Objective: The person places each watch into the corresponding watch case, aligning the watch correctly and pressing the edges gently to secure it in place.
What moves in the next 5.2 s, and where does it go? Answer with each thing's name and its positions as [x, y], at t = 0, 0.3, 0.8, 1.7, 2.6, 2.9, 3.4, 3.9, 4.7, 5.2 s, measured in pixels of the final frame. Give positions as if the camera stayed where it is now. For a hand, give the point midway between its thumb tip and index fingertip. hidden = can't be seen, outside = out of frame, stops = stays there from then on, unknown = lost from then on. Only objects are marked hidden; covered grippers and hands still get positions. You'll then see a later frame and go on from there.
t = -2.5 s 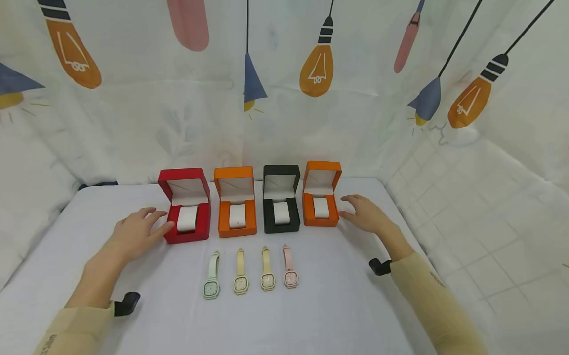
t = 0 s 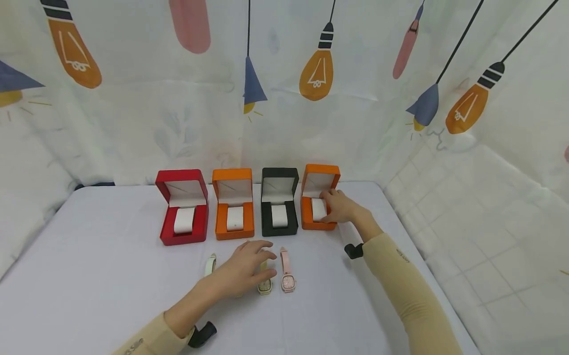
left hand: [266, 270] [269, 274] [271, 276] [274, 278] [276, 277] [277, 276] [280, 278] [283, 278] stops

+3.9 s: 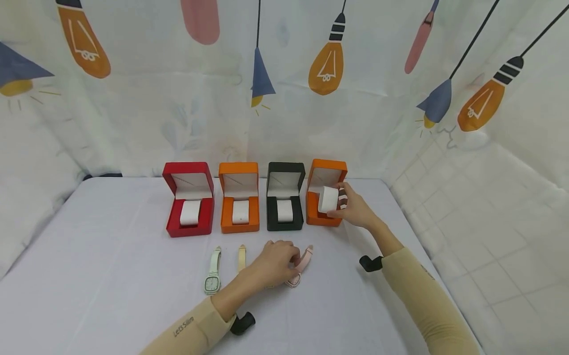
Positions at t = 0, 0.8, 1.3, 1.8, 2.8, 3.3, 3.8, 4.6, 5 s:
pink wristwatch: [297, 274] [299, 276] [301, 273] [301, 274] [293, 251] [283, 244] [277, 243] [272, 239] [271, 238]
white watch cushion: [328, 199] [328, 200] [326, 200] [326, 202] [323, 203] [315, 206] [305, 213] [291, 223] [287, 228]
left hand: [288, 273] [292, 276] [292, 272] [293, 272] [284, 248] [273, 240] [268, 238] [262, 235] [261, 234]
right hand: [323, 201] [322, 201] [320, 201] [320, 202] [317, 203] [309, 208] [300, 213] [285, 223] [280, 229]

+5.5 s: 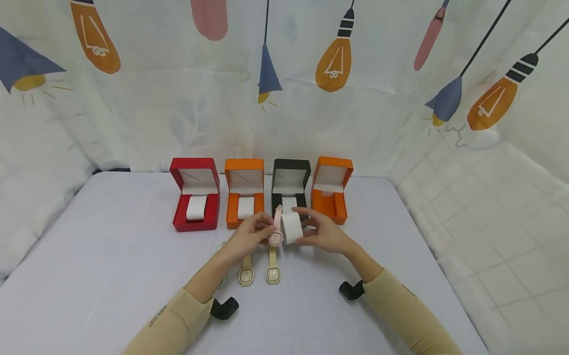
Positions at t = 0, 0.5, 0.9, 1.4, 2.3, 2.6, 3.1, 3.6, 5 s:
pink wristwatch: [276, 235] [276, 237] [278, 235] [281, 233] [281, 226] [280, 223] [278, 223] [277, 223] [272, 224]
white watch cushion: [292, 228] [289, 229] [288, 227] [288, 225] [289, 222] [287, 220] [285, 221] stops
right hand: [285, 228] [282, 230] [281, 229] [282, 226] [283, 224] [282, 221] [280, 222] [280, 222] [276, 219]

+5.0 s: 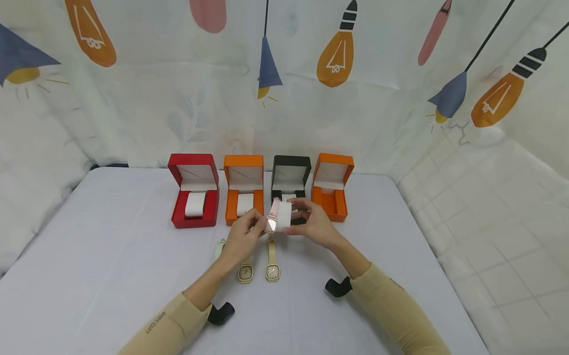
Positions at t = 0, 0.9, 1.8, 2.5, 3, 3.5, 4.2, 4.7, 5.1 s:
left hand: [256, 224] [258, 224] [260, 221] [260, 222] [259, 223] [260, 221] [265, 229] stops

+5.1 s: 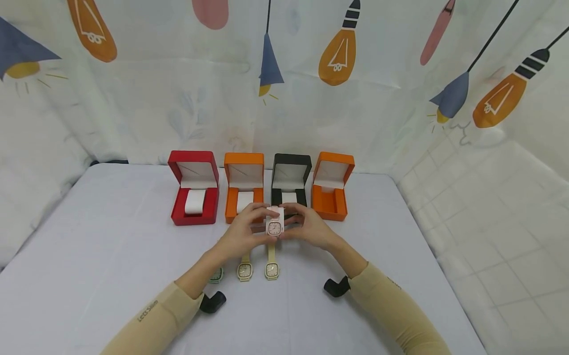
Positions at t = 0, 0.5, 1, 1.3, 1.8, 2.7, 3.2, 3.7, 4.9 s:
pink wristwatch: [275, 227] [274, 225] [274, 224] [274, 223] [274, 222] [278, 219] [289, 216] [303, 209] [330, 194]
white watch cushion: [275, 221] [274, 220] [274, 221] [274, 221] [274, 222] [278, 222] [288, 219] [301, 212] [329, 197]
right hand: [270, 222] [269, 222] [269, 222] [269, 223] [268, 224] [272, 223] [282, 221] [296, 213] [325, 196]

